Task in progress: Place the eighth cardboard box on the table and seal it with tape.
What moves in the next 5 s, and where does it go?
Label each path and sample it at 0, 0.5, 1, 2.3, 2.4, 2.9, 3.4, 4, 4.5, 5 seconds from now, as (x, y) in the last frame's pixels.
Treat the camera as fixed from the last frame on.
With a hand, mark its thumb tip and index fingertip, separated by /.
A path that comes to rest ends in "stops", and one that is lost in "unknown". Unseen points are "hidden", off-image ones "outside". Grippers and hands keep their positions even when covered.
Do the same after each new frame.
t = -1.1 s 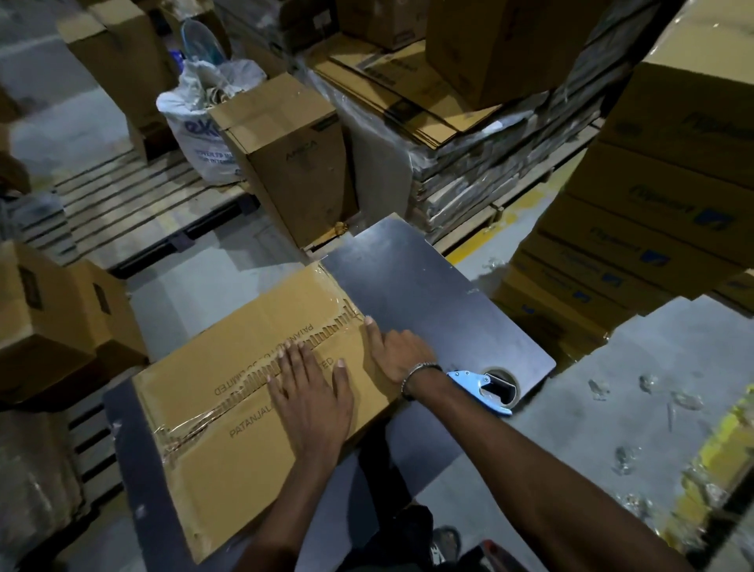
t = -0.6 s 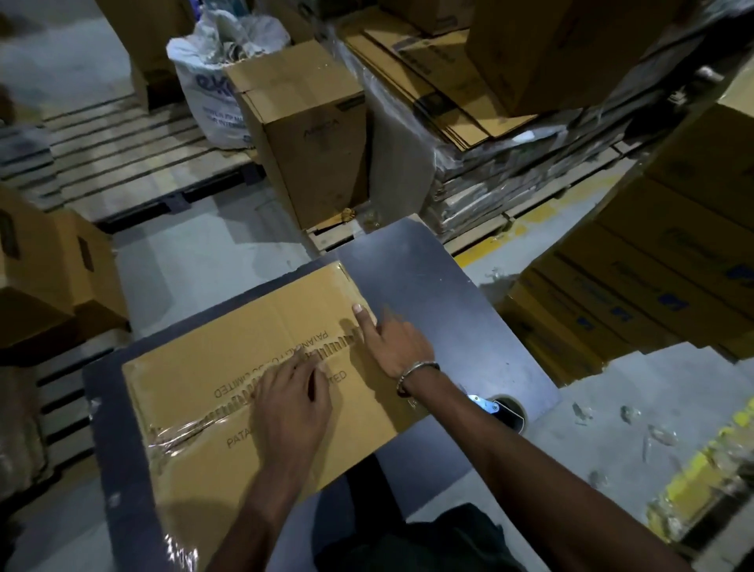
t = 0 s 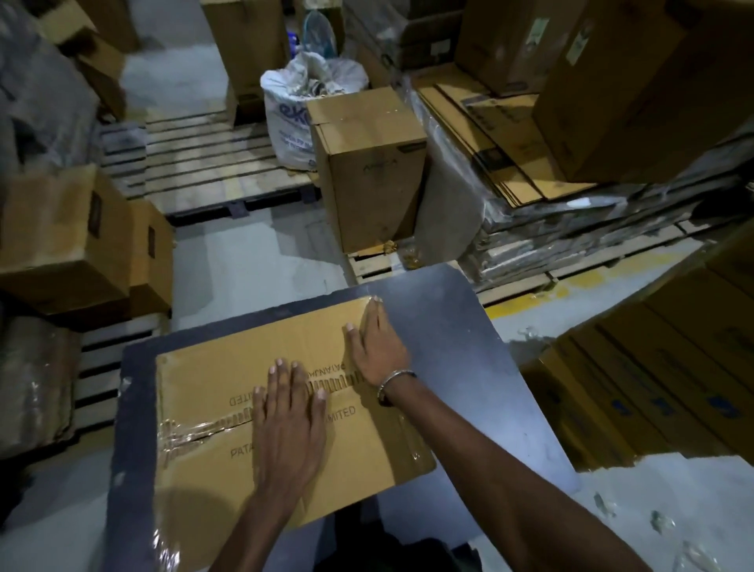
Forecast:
brown Patanjali cardboard box: (283, 425) (283, 425) (283, 425) (291, 414) (293, 402) (486, 296) outside outside outside outside
left hand: (319, 394)/(296, 367) (311, 385)/(276, 363) (314, 384)/(275, 361) (233, 411)/(164, 425) (230, 394)/(160, 406) (439, 273)/(353, 228) outside/(730, 97) outside outside outside
right hand: (348, 321)/(373, 297) (348, 307)/(357, 297) (370, 275)/(364, 296) (351, 369)/(371, 369) (358, 360)/(376, 360) (600, 287)/(637, 272) outside outside outside outside

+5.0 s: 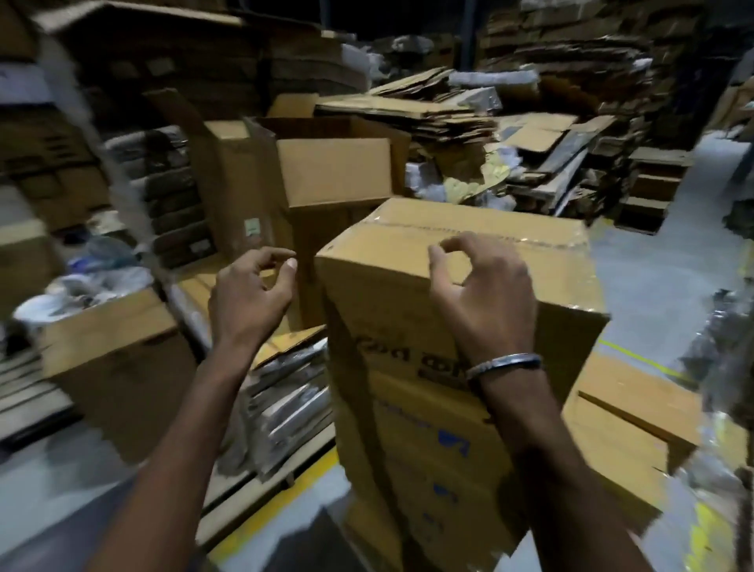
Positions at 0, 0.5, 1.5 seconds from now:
left hand: (291, 258)/(294, 253) outside outside
right hand: (436, 247)/(443, 247) outside outside

